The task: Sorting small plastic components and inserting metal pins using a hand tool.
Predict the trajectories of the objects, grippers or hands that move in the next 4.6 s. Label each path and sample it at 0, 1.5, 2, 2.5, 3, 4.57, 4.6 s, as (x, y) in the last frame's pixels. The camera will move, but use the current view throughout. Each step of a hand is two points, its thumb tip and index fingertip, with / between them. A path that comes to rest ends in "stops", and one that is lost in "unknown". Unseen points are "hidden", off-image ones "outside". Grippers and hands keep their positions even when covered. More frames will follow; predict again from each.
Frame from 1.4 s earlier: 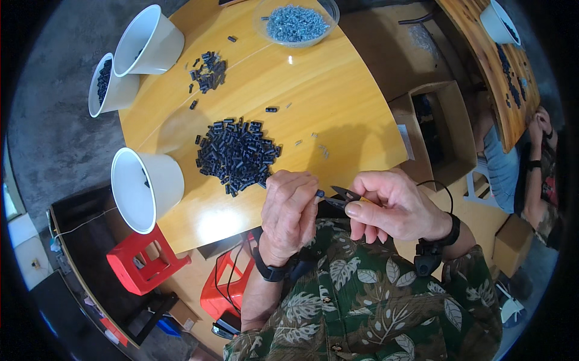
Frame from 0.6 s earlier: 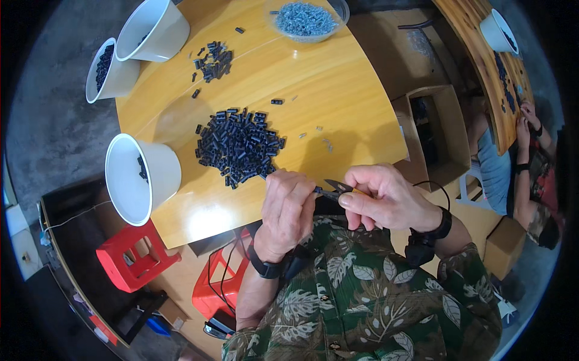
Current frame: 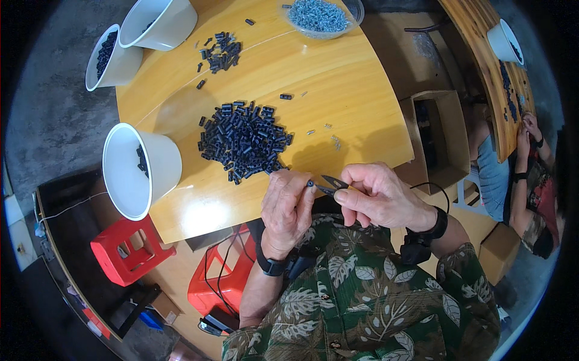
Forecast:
yellow-handled thread snips: (340, 189) (333, 188) stops

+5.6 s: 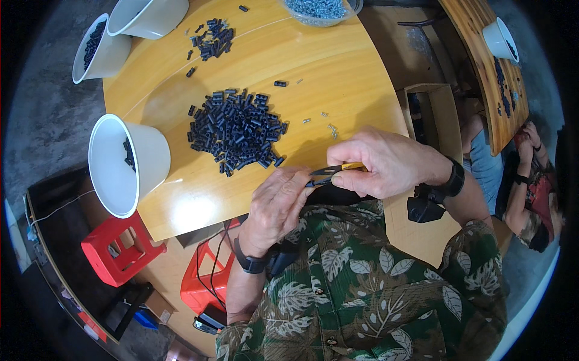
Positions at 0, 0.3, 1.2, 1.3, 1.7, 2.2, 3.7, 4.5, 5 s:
yellow-handled thread snips: (333, 172) (329, 178) (317, 182) (317, 181) (315, 180) (319, 185) (322, 189) (322, 194) (318, 194)
small black plastic tube: (309, 183) (306, 190) (289, 187) (290, 186) (292, 187) (290, 188) (295, 197) stops
left hand: (308, 188)/(307, 173) (310, 193)/(308, 182) (271, 180)/(299, 187) (270, 178)/(299, 185) (275, 177)/(302, 197) (272, 175)/(297, 196) (276, 181)/(297, 208) (273, 181)/(299, 204) (278, 191)/(301, 195)
right hand: (338, 181)/(352, 176) (334, 189)/(348, 193) (317, 192)/(326, 202) (317, 189)/(325, 199) (314, 189)/(326, 198) (315, 192)/(328, 202) (323, 199)/(333, 200) (322, 201)/(331, 215) (317, 202)/(329, 214)

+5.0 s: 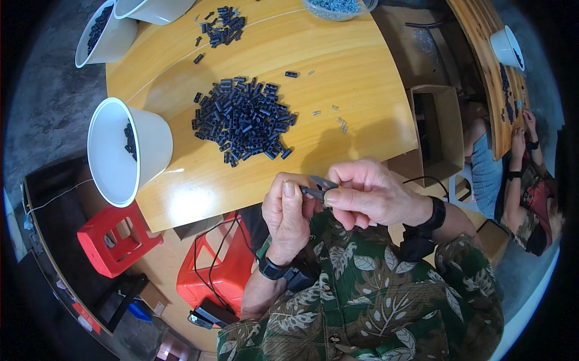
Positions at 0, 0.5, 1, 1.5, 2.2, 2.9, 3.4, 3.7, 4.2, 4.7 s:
yellow-handled thread snips: (327, 188) (334, 184) (331, 180) (333, 181) (337, 185) (332, 186) (339, 140) (340, 66) (340, 59) hidden
small black plastic tube: (303, 190) (308, 186) (305, 184) (309, 184) (311, 190) (312, 190) (275, 174) (238, 152) (246, 129) (247, 64)
left hand: (287, 183)/(310, 188) (292, 169)/(312, 189) (289, 169)/(310, 189) (298, 170)/(308, 188) (295, 175)/(315, 190) (299, 173)/(316, 191) (258, 165)/(280, 175) (226, 153)/(238, 145) (243, 133)/(236, 117) (218, 118)/(195, 97)
right hand: (327, 196)/(338, 209) (332, 194)/(338, 194) (330, 193)/(343, 191) (335, 189)/(348, 187) (340, 197)/(344, 196) (345, 185)/(356, 183) (339, 148)/(334, 149) (348, 78)/(347, 63) (299, 100)/(294, 80) (256, 67)/(258, 65)

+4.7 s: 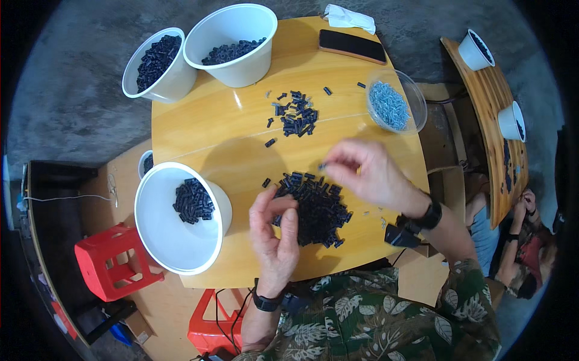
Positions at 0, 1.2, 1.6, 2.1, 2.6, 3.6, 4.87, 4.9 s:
small black plastic tube: hidden (317, 118) (320, 120) (316, 131) (317, 128) (311, 134) hidden hidden
left hand: (293, 211)/(273, 187) (262, 183)/(258, 173) (261, 182)/(260, 176) (261, 185)/(260, 176) (260, 184)/(260, 176) (261, 184)/(260, 176) (284, 187)/(284, 182) (284, 187)/(284, 182)
right hand: (330, 172)/(331, 169) (322, 123)/(325, 119) (323, 126)/(326, 118) (321, 137)/(315, 126) (324, 123)/(314, 125) (321, 127)/(313, 128) (315, 119)/(313, 115) (314, 120)/(312, 116)

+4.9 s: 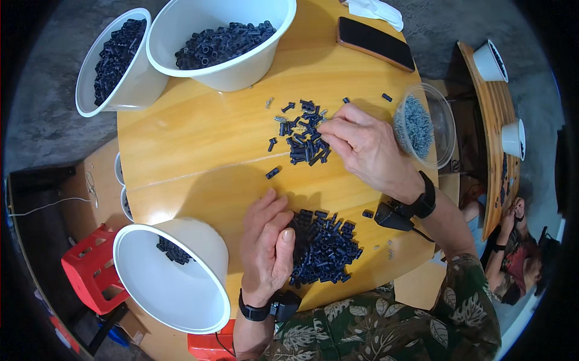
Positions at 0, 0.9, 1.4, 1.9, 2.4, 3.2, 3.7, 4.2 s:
small black plastic tube: hidden (334, 155) (330, 192) (308, 233) (308, 243) (310, 239) (313, 250) (304, 225)
left hand: (292, 228)/(290, 216) (291, 224)/(291, 214) (286, 228)/(282, 219) (300, 241)/(293, 224) (306, 244)/(300, 233) (310, 243)/(303, 234) (313, 250)/(306, 243) (302, 241)/(288, 223)
right hand: (328, 138)/(327, 132) (342, 156)/(340, 154) (341, 191)/(321, 184) (322, 229)/(316, 226) (323, 226)/(313, 236) (317, 231)/(316, 235) (315, 250)/(301, 250) (307, 233)/(301, 226)

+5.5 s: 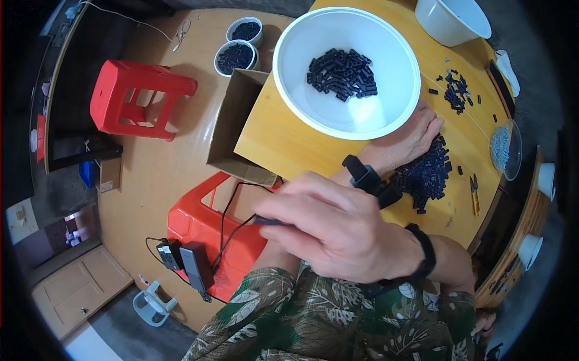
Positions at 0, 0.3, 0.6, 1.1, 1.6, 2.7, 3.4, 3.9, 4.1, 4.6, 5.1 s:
small black plastic tube: hidden hidden hidden hidden (458, 119) (464, 113) (465, 119) (466, 123) (463, 124) (441, 141) hidden
left hand: (440, 122)/(427, 128) (440, 118)/(426, 125) (436, 122)/(429, 122) (428, 134)/(427, 126) (426, 135)/(425, 131) (431, 134)/(424, 132) (428, 135)/(424, 130) (429, 135)/(424, 131) (429, 135)/(424, 130) (436, 129)/(428, 124) (439, 138)/(431, 136)
right hand: (283, 226)/(272, 202) (295, 211)/(282, 185) (437, 184)/(441, 172) (461, 112)/(463, 108) (459, 116)/(461, 107) (465, 116)/(465, 107) (465, 127)/(467, 106) (471, 121)/(461, 118) (468, 121)/(460, 121) (448, 143)/(445, 140) (458, 115)/(459, 110)

